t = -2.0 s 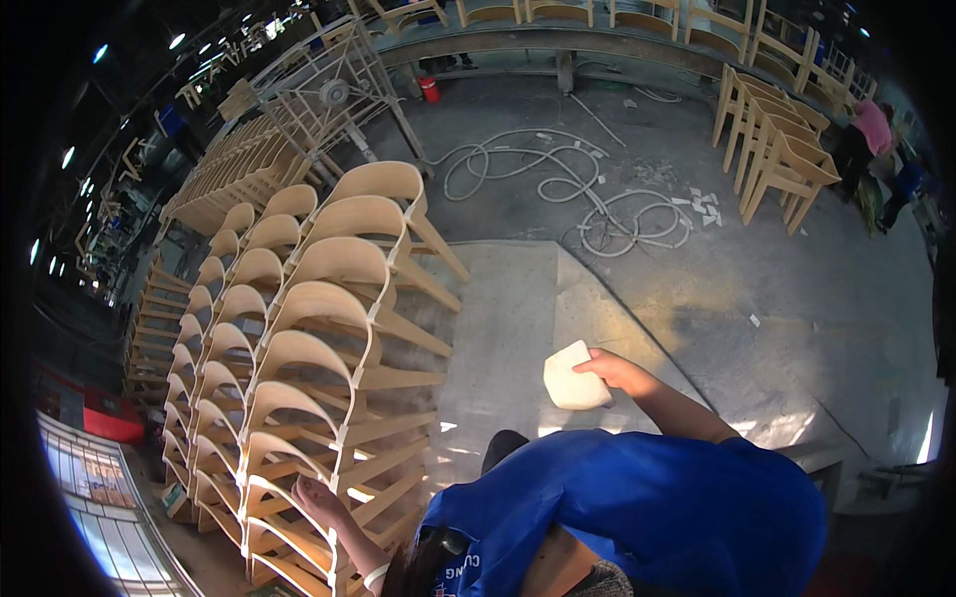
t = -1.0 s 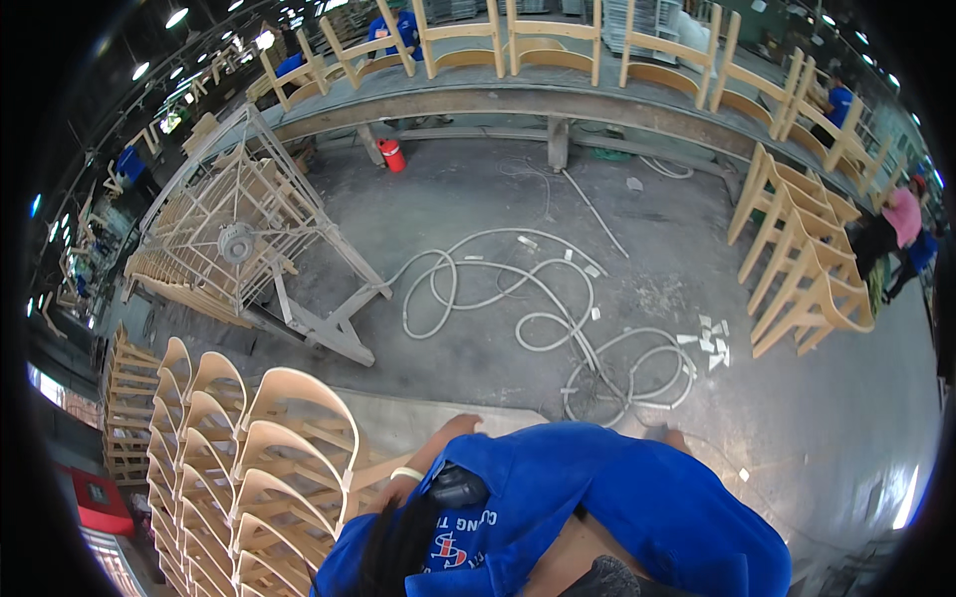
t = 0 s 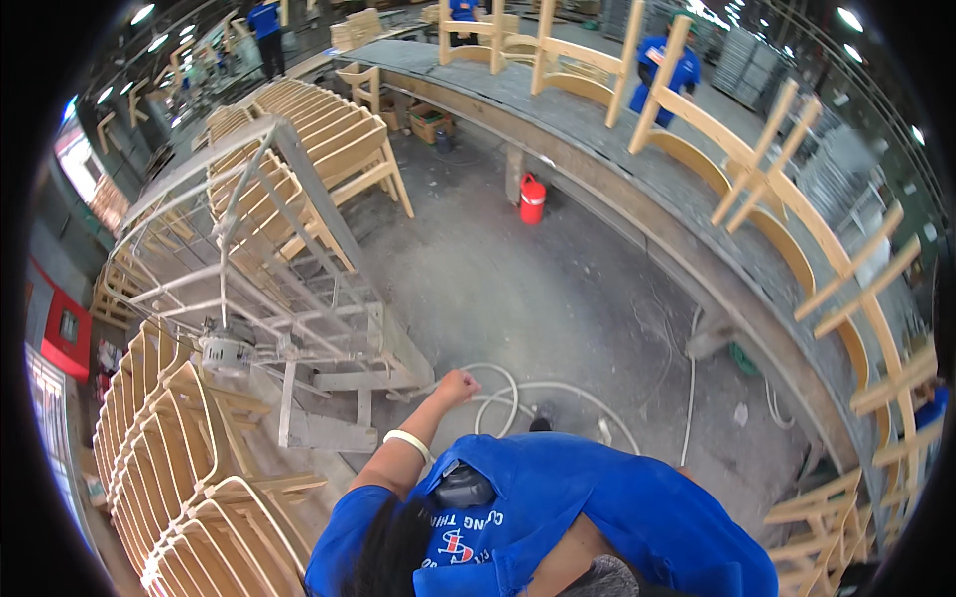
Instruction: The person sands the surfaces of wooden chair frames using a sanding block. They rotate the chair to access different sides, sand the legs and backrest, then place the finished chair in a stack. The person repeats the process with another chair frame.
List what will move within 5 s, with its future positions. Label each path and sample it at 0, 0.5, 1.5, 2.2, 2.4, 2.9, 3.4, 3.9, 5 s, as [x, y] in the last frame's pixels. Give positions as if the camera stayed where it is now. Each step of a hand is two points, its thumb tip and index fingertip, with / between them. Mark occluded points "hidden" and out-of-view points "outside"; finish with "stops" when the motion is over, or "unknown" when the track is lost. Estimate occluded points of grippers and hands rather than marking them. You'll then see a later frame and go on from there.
gray sandpaper sheet: hidden [589, 275] [491, 96] [487, 37] [487, 37] [494, 46] [438, 33] [448, 38] [468, 28]
wooden chair back frame: [471, 28] [471, 28] [471, 28] [467, 25] [465, 23] [471, 31] [456, 21] stops
left hand: [478, 389]/[470, 393] [462, 324]/[455, 338] [401, 145]/[400, 149] [380, 91]/[378, 92] [381, 88]/[380, 88] [391, 80]/[391, 81] [384, 76]/[384, 77] [342, 74]/[343, 77] [345, 89]/[347, 89]
right hand: [662, 479]/[670, 480] [588, 270]/[592, 268] [496, 92]/[501, 93] [491, 38]/[494, 37] [490, 36]/[492, 36] [498, 44]/[500, 44] [439, 33]/[450, 27] [448, 37]/[454, 36] [462, 24]/[472, 28]

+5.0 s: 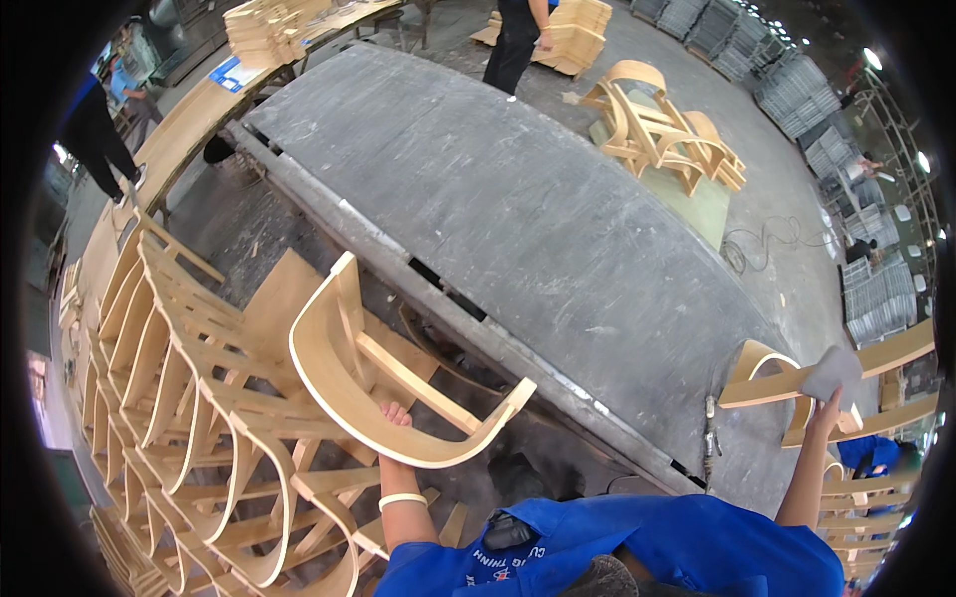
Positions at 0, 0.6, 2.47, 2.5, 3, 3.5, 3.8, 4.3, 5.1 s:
gray sandpaper sheet: [832, 376] [728, 431] [628, 542] [625, 541] [614, 548] [595, 546] [594, 550] [581, 569] [672, 497]
wooden chair back frame: [406, 382] [391, 396] [608, 48] [607, 50] [616, 46] [612, 50] [605, 47] [604, 47] [602, 2]
left hand: [376, 410]/[383, 414] [314, 403]/[324, 411] outside outside outside outside outside outside [819, 301]/[809, 306]
right hand: [839, 387]/[836, 386] [741, 435]/[734, 431] [635, 550]/[634, 548] [632, 548]/[632, 546] [612, 550]/[603, 556] [591, 553]/[583, 562] [588, 555]/[578, 565] [575, 569]/[566, 581] [676, 503]/[672, 504]

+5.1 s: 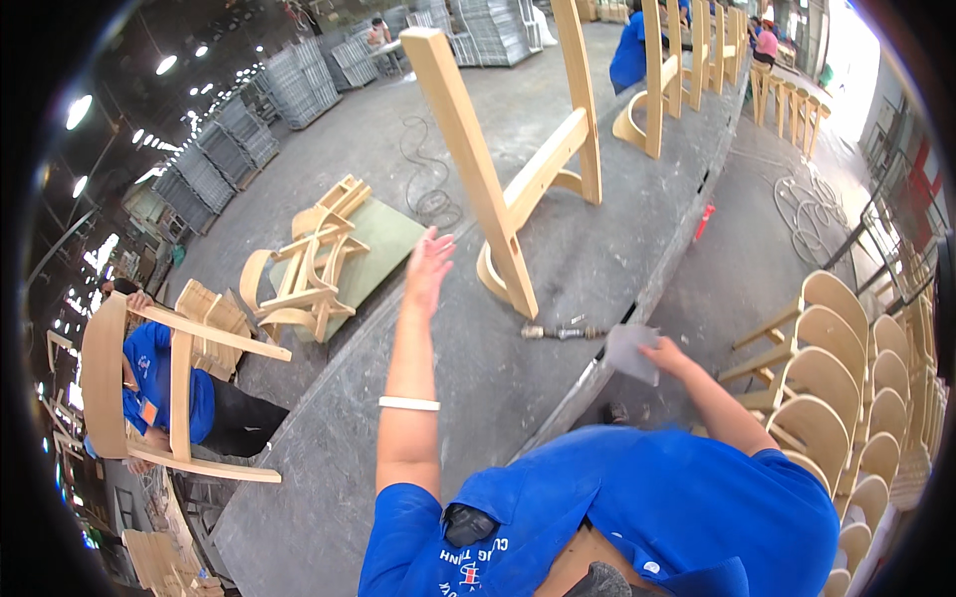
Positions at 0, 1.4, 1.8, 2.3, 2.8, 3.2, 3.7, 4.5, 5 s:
gray sandpaper sheet: [632, 352] [644, 208] [668, 251] [693, 246] [678, 203] [682, 213] [707, 173] [646, 148] [693, 161]
wooden chair back frame: [544, 169] [520, 188] [513, 195] [494, 208] [483, 208] [515, 210] [579, 257] [625, 263] [625, 269]
pneumatic tool with hose: [563, 333] [643, 177] [628, 207] stops
left hand: [422, 240]/[435, 229] [423, 248]/[428, 257] [552, 310]/[544, 320] [563, 139]/[547, 132] [545, 152]/[532, 152] [581, 148]/[565, 140] [632, 185]/[619, 180] [649, 215]/[640, 201] [619, 307]/[598, 282]
right hand: [638, 351]/[641, 348] [649, 203]/[651, 208] [675, 241]/[669, 245] [701, 240]/[696, 243] [684, 197]/[678, 203] [688, 205]/[683, 210] [711, 162]/[706, 162] [655, 143]/[646, 145] [702, 151]/[703, 174]

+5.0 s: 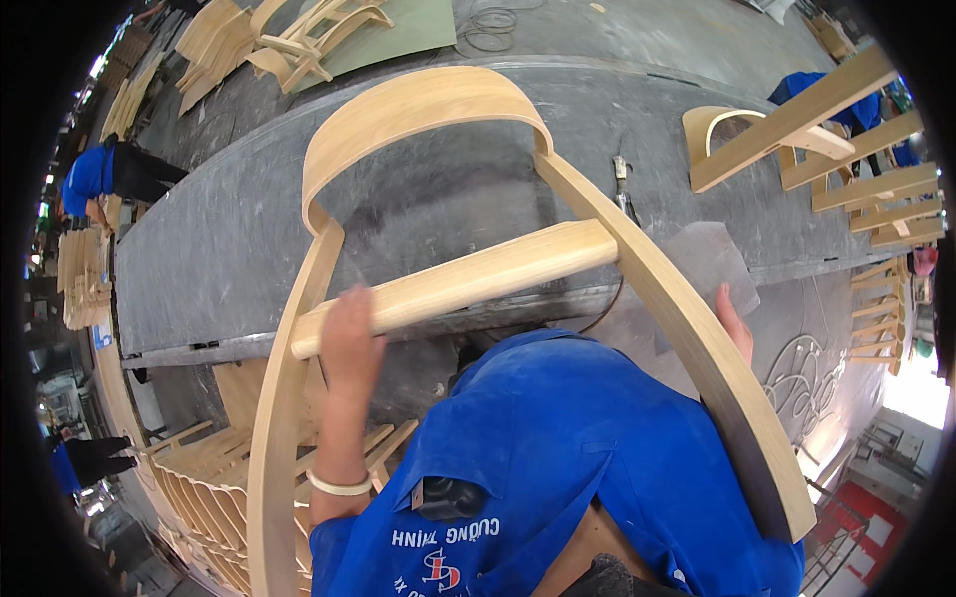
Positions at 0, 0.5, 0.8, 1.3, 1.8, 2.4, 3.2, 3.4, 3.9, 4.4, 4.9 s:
gray sandpaper sheet: [702, 276] [696, 289] [687, 300] [719, 354] [661, 353] [514, 216] [500, 214] [486, 204] [418, 262] [423, 213] [463, 214]
wooden chair back frame: [456, 285] [462, 288] [463, 293] [453, 213] [469, 220] [448, 218] [437, 227] [436, 224] [415, 219] [437, 221] [444, 224]
left hand: [375, 328]/[370, 287] [455, 280]/[429, 290] [457, 270]/[427, 292] [446, 184]/[417, 206] [459, 203]/[434, 208] [388, 202]/[374, 186] [351, 272]/[324, 246] [354, 271]/[328, 248] [398, 229]/[407, 227] [422, 228]/[419, 208] [476, 250]/[492, 224]
right hand: [725, 286]/[692, 303] [703, 306]/[679, 318] [699, 324]/[677, 310] [716, 381]/[711, 342] [670, 369]/[662, 348] [522, 241]/[515, 217] [494, 221]/[511, 200] [476, 206]/[496, 195] [416, 249]/[417, 236] [522, 243]/[532, 232] [528, 263]/[551, 236]

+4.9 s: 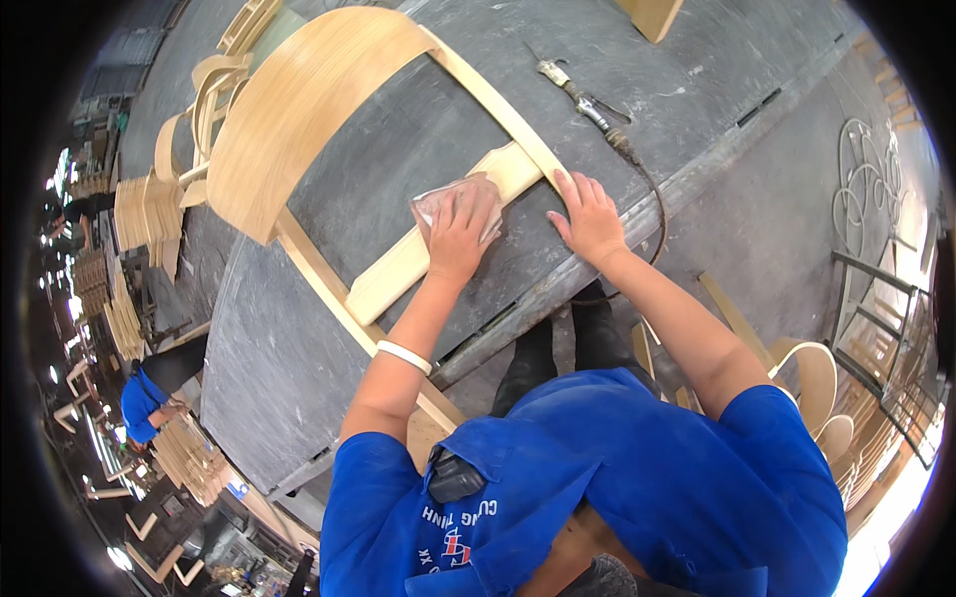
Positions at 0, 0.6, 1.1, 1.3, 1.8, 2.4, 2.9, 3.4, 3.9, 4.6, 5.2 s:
gray sandpaper sheet: [454, 209] [464, 191] [481, 176] [448, 200] [477, 179] [459, 202] [460, 220] [488, 198] [486, 198] [507, 243] [474, 196]
wooden chair back frame: [441, 236] [443, 233] [438, 236] [437, 237] [436, 239] [433, 240] [431, 244] [427, 248] [426, 248] [419, 254] [417, 251]
left hand: [493, 234]/[490, 199] [513, 189]/[504, 162] [523, 181]/[514, 154] [494, 189]/[480, 167] [514, 181]/[500, 156] [504, 203]/[496, 177] [504, 209]/[491, 185] [523, 207]/[517, 182] [527, 204]/[521, 183] [489, 240]/[490, 227] [375, 331]/[350, 331]

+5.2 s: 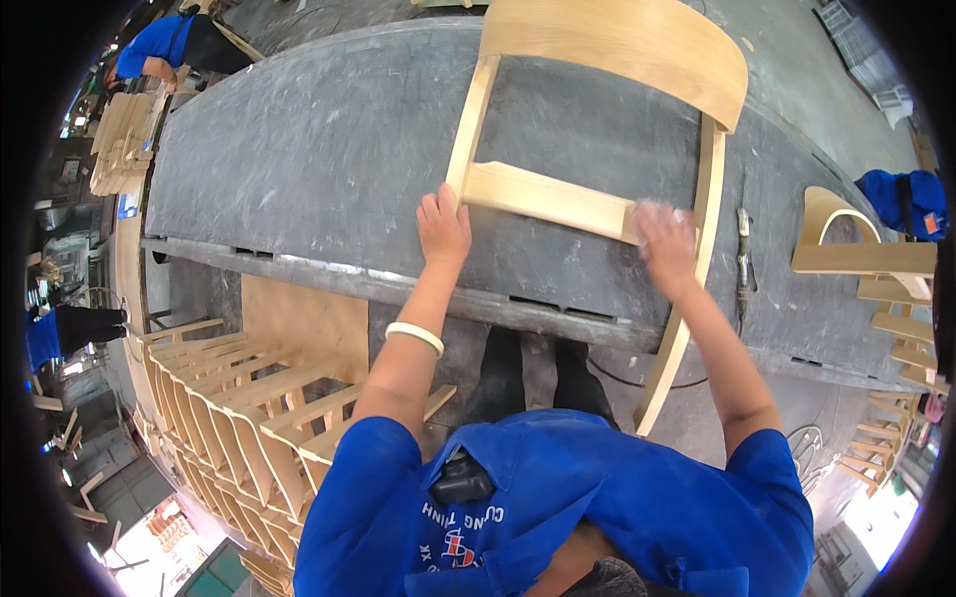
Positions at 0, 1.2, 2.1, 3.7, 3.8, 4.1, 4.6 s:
gray sandpaper sheet: [659, 227] [532, 200] [572, 218] [439, 205] [440, 204] [458, 196] [460, 208]
left hand: [461, 212]/[444, 187] [459, 220]/[441, 188] [428, 356]/[411, 322] [437, 182]/[437, 155] stops
right hand: [650, 248]/[640, 213] [504, 223]/[494, 189] [538, 233]/[530, 204] [432, 214]/[439, 221] [431, 214]/[437, 219] [451, 197]/[457, 209] [448, 208]/[456, 222]

